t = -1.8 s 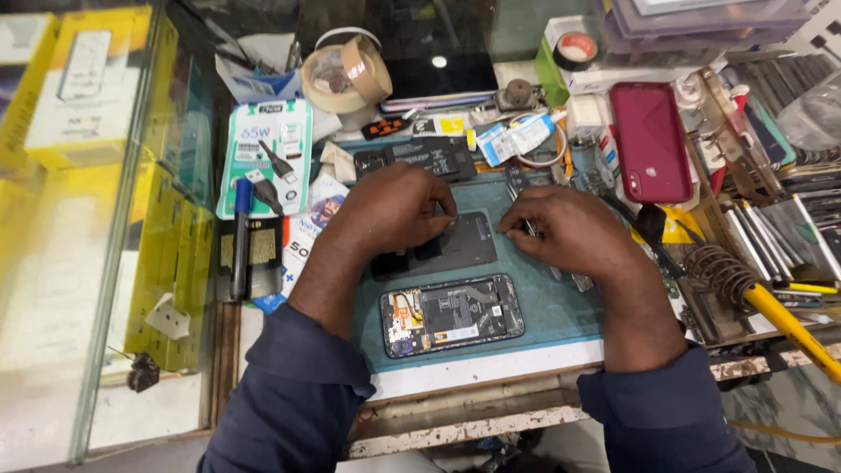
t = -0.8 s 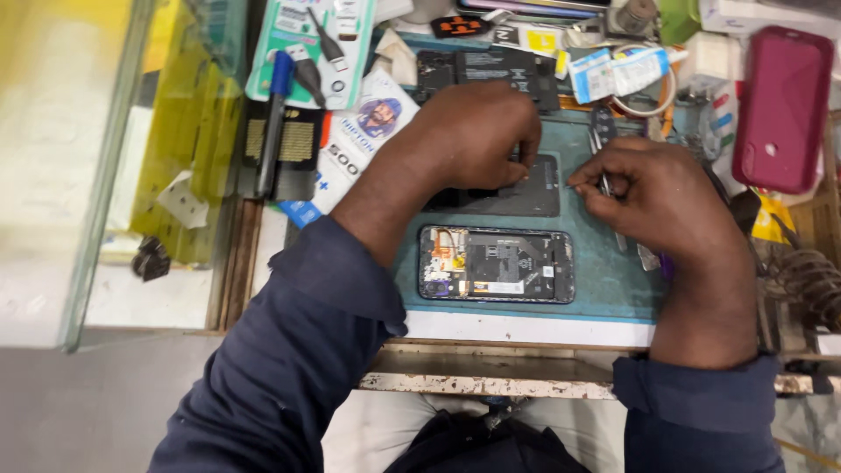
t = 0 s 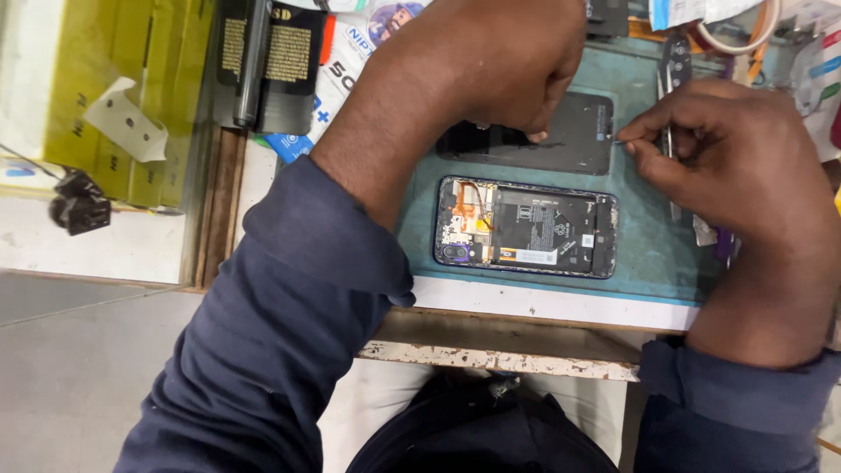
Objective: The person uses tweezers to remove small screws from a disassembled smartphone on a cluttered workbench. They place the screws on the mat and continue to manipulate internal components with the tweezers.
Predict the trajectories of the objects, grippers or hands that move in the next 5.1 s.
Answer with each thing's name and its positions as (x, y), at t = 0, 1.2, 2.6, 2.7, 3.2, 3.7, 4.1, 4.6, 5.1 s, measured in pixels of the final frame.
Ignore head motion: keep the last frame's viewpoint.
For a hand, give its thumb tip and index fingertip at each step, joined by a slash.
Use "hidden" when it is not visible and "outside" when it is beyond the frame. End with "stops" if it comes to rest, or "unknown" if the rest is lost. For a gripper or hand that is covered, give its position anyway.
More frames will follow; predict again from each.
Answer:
left hand: (539, 121)/(527, 105) (540, 122)/(535, 102) (537, 100)/(538, 95) (532, 102)/(532, 97) (548, 117)/(558, 95) (600, 127)/(616, 101) (641, 97)/(651, 76) (644, 90)/(651, 71) (623, 76)/(635, 55)
right hand: (642, 151)/(633, 128) (631, 148)/(630, 129) (630, 147)/(627, 122) (631, 146)/(629, 125) (647, 141)/(644, 113) (643, 133)/(664, 110) (671, 105)/(694, 82) (683, 102)/(704, 79) (714, 129)/(721, 113)

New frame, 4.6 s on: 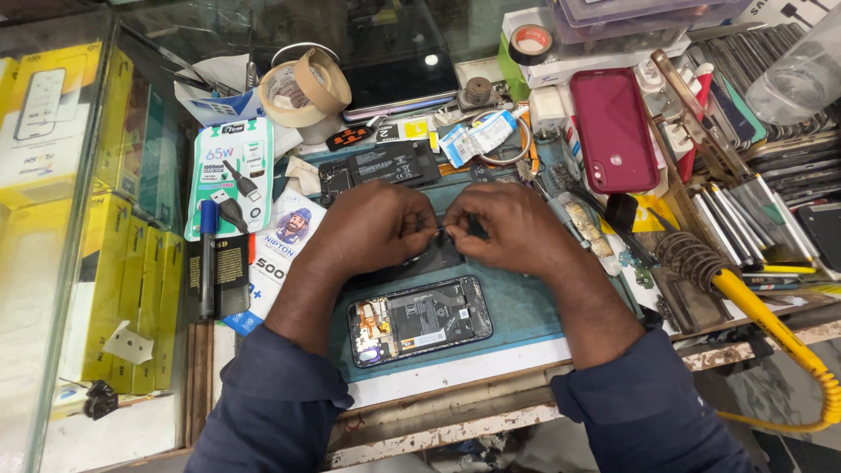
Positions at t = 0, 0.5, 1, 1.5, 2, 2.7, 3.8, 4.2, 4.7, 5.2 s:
metal tweezers: (513, 250) (513, 250) (513, 250) (516, 210) (574, 163) (586, 249) (503, 218) (505, 219) (568, 260) (573, 327)
black phone back cover: (403, 263) (403, 263) (403, 263) (403, 263) (403, 263) (403, 263) (403, 233) (406, 219) stops
left hand: (425, 241)/(424, 230) (414, 237)/(417, 224) (409, 242)/(414, 224) (406, 232)/(407, 215) (412, 223)/(414, 209) (400, 226)/(399, 207) (402, 267)/(396, 228) (404, 248)/(401, 212) (437, 367)/(433, 275) (442, 374)/(435, 286)
right hand: (455, 237)/(457, 222) (487, 241)/(487, 231) (486, 226)/(495, 206) (513, 187)/(499, 165) (537, 148)/(539, 130) (565, 246)/(564, 225) (493, 218)/(499, 210) (497, 215)/(497, 208) (550, 258)/(550, 212) (548, 332)/(543, 296)

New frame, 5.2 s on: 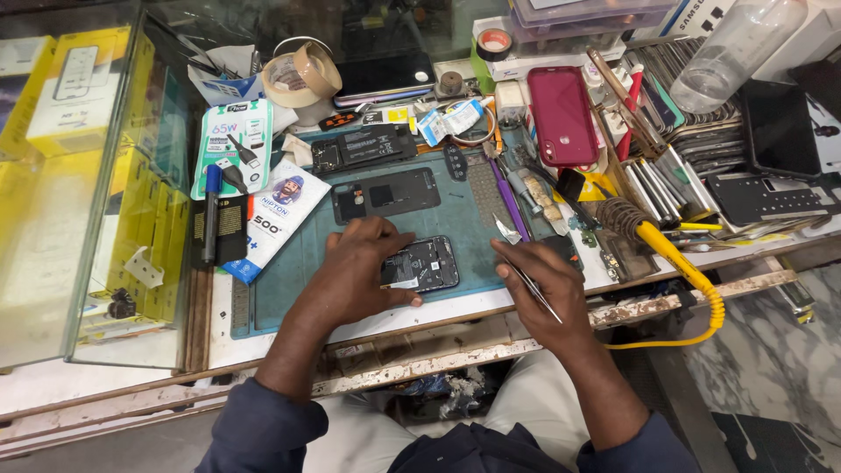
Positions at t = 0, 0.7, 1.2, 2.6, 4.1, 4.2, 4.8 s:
metal tweezers: (532, 288) (532, 294) (535, 302) (511, 309) (528, 296) (523, 305) (530, 329)
opened smartphone with exposed battery: (402, 268) (429, 261) (432, 259) (431, 256) (425, 261) stops
left hand: (415, 311)/(411, 239) (442, 293)/(432, 230) (445, 290)/(433, 229) (447, 284)/(433, 227) (281, 254)/(252, 236) (417, 265)/(410, 236) (448, 266)/(432, 285)
right hand: (502, 269)/(497, 239) (503, 282)/(506, 267) (501, 288)/(510, 277) (492, 286)/(496, 283) (502, 279)/(509, 269) (495, 290)/(504, 281) (494, 318)/(504, 305)

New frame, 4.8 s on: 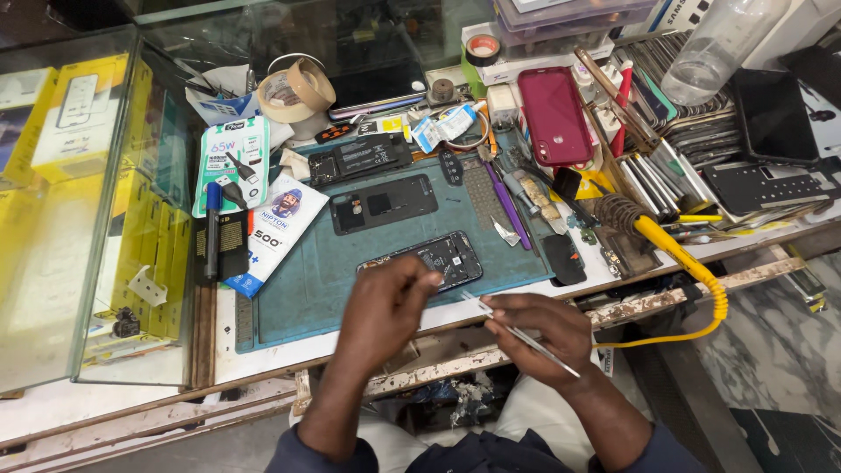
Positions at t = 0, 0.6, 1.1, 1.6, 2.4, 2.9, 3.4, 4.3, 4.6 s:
metal tweezers: (526, 338) (523, 288) (515, 286) (507, 291) (515, 284) (521, 284) (509, 290) (518, 282) (523, 283)
left hand: (441, 278)/(426, 296) (409, 289)/(373, 231) (463, 292)/(436, 232) stops
right hand: (489, 327)/(498, 314) (489, 269)/(492, 252) (486, 268)/(488, 255) (484, 269)/(485, 259) (485, 263)/(489, 253) (486, 263)/(492, 253) (484, 268)/(485, 261) (486, 262)/(488, 251) (489, 261)/(491, 251)

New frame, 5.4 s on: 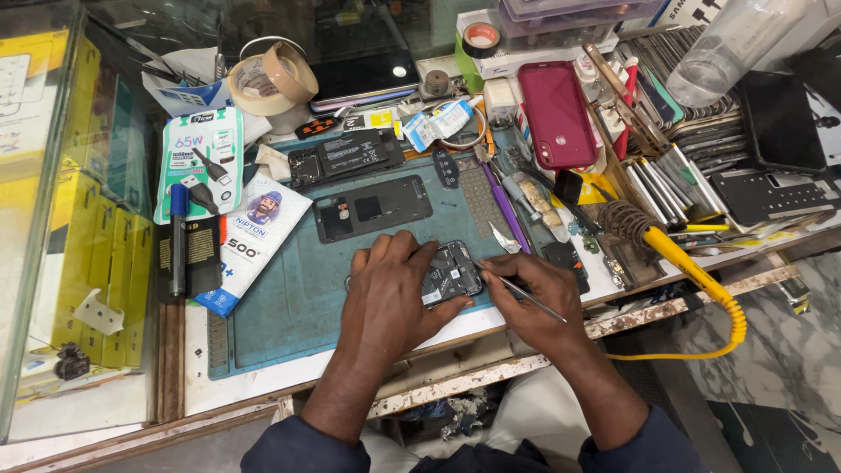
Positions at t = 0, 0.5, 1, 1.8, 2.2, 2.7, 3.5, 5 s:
metal tweezers: (526, 294) (532, 298) (539, 301) (543, 292) (524, 296) (520, 299) (511, 306) (529, 321)
left hand: (464, 308)/(432, 245) (463, 308)/(434, 243) (461, 308)/(434, 246) (422, 259)/(421, 261) (353, 270)/(344, 277) (444, 280)/(436, 270) (444, 279)/(436, 268) (453, 294)/(454, 283)
right hand: (487, 275)/(490, 265) (491, 276)/(494, 271) (500, 280)/(504, 272) (501, 280)/(503, 268) (488, 282)/(491, 267) (485, 282)/(489, 271) (484, 281)/(484, 270) (487, 309)/(494, 299)

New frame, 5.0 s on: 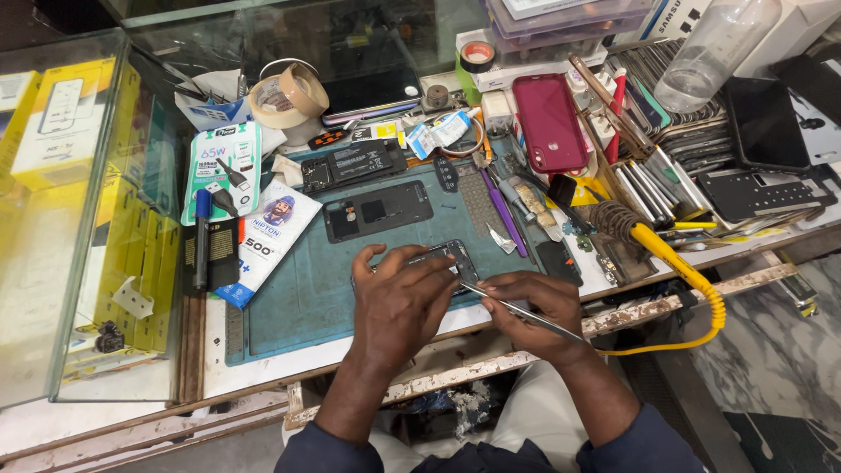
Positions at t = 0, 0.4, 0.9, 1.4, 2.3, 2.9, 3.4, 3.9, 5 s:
metal tweezers: (526, 314) (523, 302) (512, 296) (508, 296) (495, 292) (516, 285) (509, 285) (499, 286) (514, 284)
left hand: (453, 288)/(454, 278) (328, 290)/(331, 279) (386, 288)/(369, 257) (467, 299)/(432, 242) (469, 299)/(432, 245) (466, 302)/(432, 247) (464, 302)/(431, 246) (464, 302)/(433, 247) (456, 251)/(457, 249)
right hand: (486, 302)/(492, 293) (486, 283)/(490, 272) (480, 278)/(484, 265) (478, 275)/(483, 267) (473, 273)/(471, 260) (483, 261)/(484, 249) (475, 268)/(481, 260) (471, 266)/(473, 255) (477, 265)/(480, 254)

